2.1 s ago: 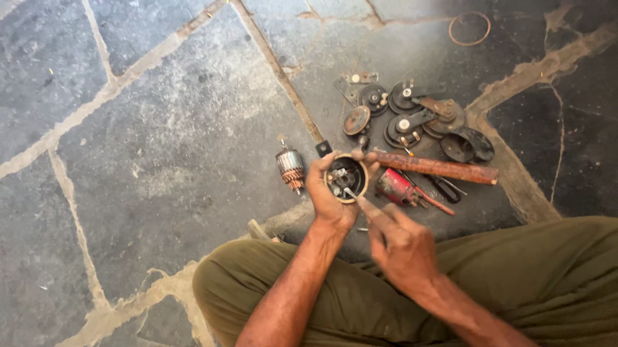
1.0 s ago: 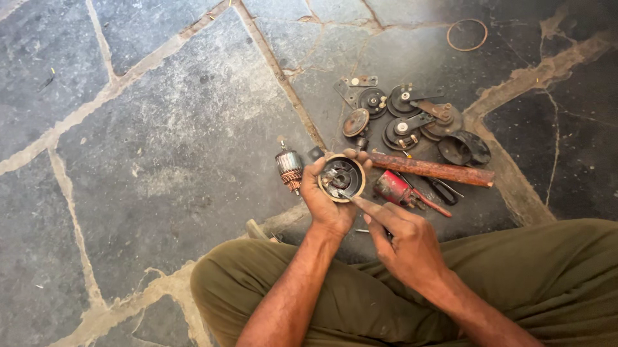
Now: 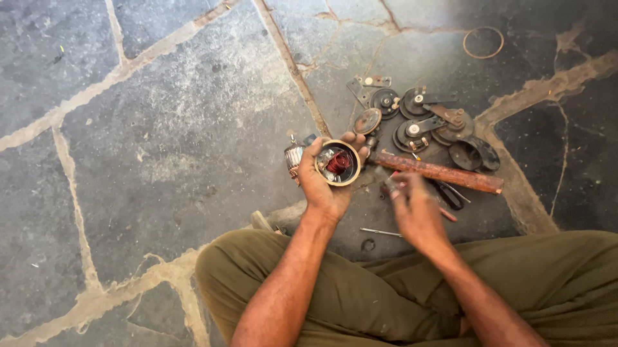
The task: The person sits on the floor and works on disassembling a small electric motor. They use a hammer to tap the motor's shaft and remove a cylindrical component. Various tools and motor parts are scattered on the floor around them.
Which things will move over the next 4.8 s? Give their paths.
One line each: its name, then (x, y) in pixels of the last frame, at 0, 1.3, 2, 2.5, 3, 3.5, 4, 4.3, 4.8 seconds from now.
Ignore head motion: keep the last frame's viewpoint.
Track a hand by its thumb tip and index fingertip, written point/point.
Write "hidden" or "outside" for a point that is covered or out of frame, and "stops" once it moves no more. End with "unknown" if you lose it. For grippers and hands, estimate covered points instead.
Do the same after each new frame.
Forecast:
round horn housing with tan rim: (337, 162) (376, 191) (372, 188) (378, 196) (377, 198) (379, 200) (371, 193) (377, 197) (378, 197)
dark red copper wire coil: (339, 163) (378, 193) (371, 194) (377, 199) (375, 204) (376, 204) (371, 198) (376, 198) (379, 202)
left hand: (317, 140)/(332, 140) (371, 164)/(384, 161) (367, 163)/(385, 158) (376, 169)/(392, 160) (381, 174)/(397, 161) (380, 176)/(394, 162) (369, 167)/(386, 152) (381, 171)/(393, 165) (381, 170)/(393, 163)
right hand: (396, 189)/(397, 175) (372, 205)/(379, 173) (367, 216)/(370, 182) (370, 212)/(384, 189) (368, 217)/(383, 192) (368, 218)/(383, 190) (364, 219)/(374, 183) (375, 209)/(385, 190) (385, 216)/(390, 207)

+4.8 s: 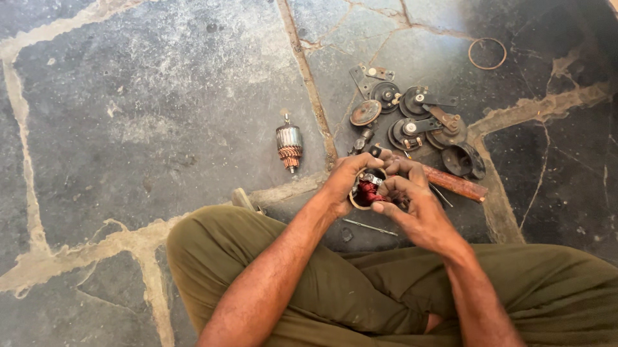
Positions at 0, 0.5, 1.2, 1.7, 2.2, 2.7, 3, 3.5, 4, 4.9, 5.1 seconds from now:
round horn housing with tan rim: (368, 188) (362, 178) (380, 177) (384, 186) (380, 180) (380, 186) (373, 181) (374, 182) (367, 175) (371, 177) (372, 178)
dark red copper wire coil: (370, 193) (369, 185) (389, 191) (404, 196) (404, 196) (394, 196) (389, 196) (390, 198) (386, 190) (365, 208) hidden
left hand: (376, 161)/(387, 156) (365, 153)/(375, 150) (373, 154)/(378, 139) (376, 161)/(387, 144) (367, 157)/(377, 145) (376, 161)/(386, 147) (372, 155)/(381, 142) (375, 159)/(388, 144) (367, 148)/(380, 136) (370, 152)/(385, 136) (371, 153)/(382, 137)
right hand: (374, 208)/(381, 199) (379, 194)/(383, 184) (381, 187)/(383, 181) (387, 186)/(394, 178) (381, 187)/(386, 182) (381, 189)/(384, 177) (370, 196)/(379, 175) (374, 193)/(381, 180) (394, 194)/(396, 187) (377, 196)/(392, 176) (372, 194)/(380, 192)

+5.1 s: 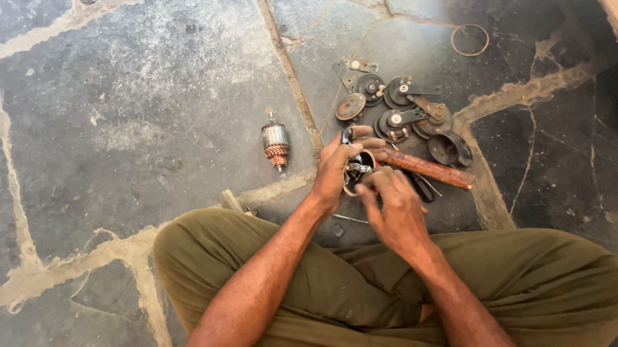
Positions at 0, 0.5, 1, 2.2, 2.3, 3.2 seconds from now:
round horn housing with tan rim: (359, 173) (362, 172) (331, 149) (371, 198) (373, 211) hidden
left hand: (356, 147)/(367, 130) (353, 141)/(366, 141) (309, 119)/(329, 117) (379, 166)/(390, 175) (387, 184)/(396, 187) (549, 174)/(554, 178)
right hand: (359, 189)/(367, 186) (369, 189)/(362, 183) (382, 201)/(371, 203) (456, 181)/(446, 168) (461, 178)/(451, 167) outside

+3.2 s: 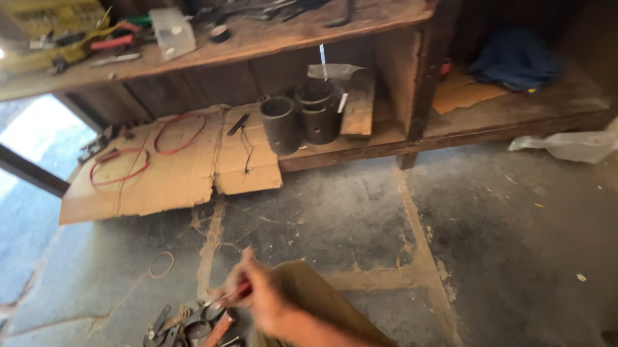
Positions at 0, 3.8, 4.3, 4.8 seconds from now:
round horn housing with tan rim: hidden outside (192, 321) (238, 255)
left hand: (239, 271)/(246, 265) outside outside outside
right hand: (251, 256)/(241, 287) (196, 315)/(189, 302) (178, 324)/(176, 322) (232, 254)/(236, 261)

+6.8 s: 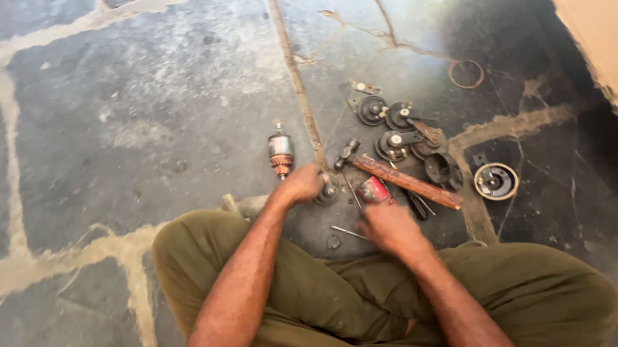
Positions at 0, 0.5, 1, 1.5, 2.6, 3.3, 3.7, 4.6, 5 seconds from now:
motor armature with copper windings: (281, 153) (281, 153) (281, 153) (281, 153) (281, 153) (287, 170) (284, 179) (357, 211) (360, 217)
wooden-handled ball-peen hammer: (396, 177) (386, 182) stops
round metal diaphragm disc: (325, 189) (336, 164) (338, 179) (317, 204) (306, 207) stops
red cylindrical solenoid: (375, 191) (348, 209) (348, 209) (348, 209) (348, 209) (348, 209) (342, 197) (363, 186) (363, 186)
yellow and black screwdriver: (411, 199) (411, 199) (411, 199) (388, 210) (405, 207) (378, 205) (333, 215) (389, 186) (401, 193)
pliers with a red handle: (381, 203) (381, 203) (381, 203) (381, 203) (381, 203) (381, 203) (381, 203) (416, 187) (403, 177)
left hand: (327, 177)/(319, 178) (324, 140)/(339, 156) (345, 184)/(342, 173) (329, 225)/(306, 194) (245, 188)/(239, 177) (295, 158)/(282, 164) (294, 174)/(284, 177) (346, 200)/(337, 186) (344, 208)/(362, 190)
right hand: (367, 221)/(376, 215) (382, 202)/(389, 200) (405, 197)/(418, 192) (387, 225)/(406, 198) (403, 227)/(416, 215) (376, 221)/(393, 207) (355, 215)/(338, 195) (392, 205)/(400, 188) (410, 207)/(414, 191)

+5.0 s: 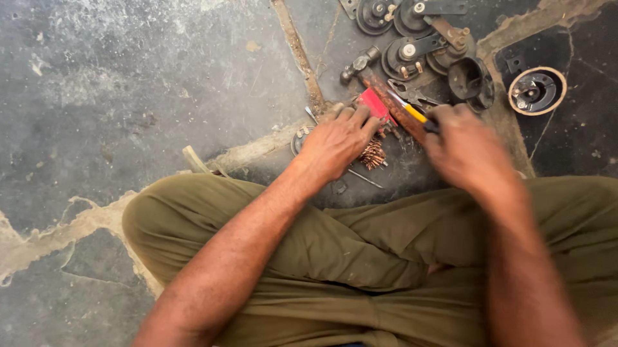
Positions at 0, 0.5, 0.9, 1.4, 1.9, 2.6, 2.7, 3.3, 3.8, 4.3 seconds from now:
motor armature with copper windings: (368, 151) (363, 147) (355, 151) (358, 151) (358, 151) (331, 119) (327, 103) (306, 75) (279, 78) (275, 85)
wooden-handled ball-peen hammer: (393, 103) (393, 103) (393, 103) (393, 103) (393, 103) (395, 107) (395, 105) (412, 90) (423, 84) (425, 67)
yellow and black screwdriver: (420, 118) (429, 122) (425, 123) (400, 156) (394, 161) stops
pliers with a red handle: (425, 101) (425, 101) (425, 101) (425, 101) (424, 107) (414, 103) (412, 102) (405, 99) stops
left hand: (348, 143)/(369, 119) (360, 172)/(346, 133) (332, 164)/(326, 132) (297, 131)/(301, 119) (336, 138)/(328, 110) (335, 99)/(331, 110) (320, 76)/(330, 91) (287, 51)/(301, 64) (270, 61)/(263, 75) (279, 105)/(268, 61)
right hand: (431, 138)/(437, 114) (442, 136)/(447, 110) (434, 122)/(451, 99) (418, 148)/(422, 133) (439, 129)/(450, 108) (413, 133)/(431, 112) (414, 128)/(431, 116) (416, 104)/(417, 118) (423, 90)/(421, 117) (409, 111)/(418, 114)

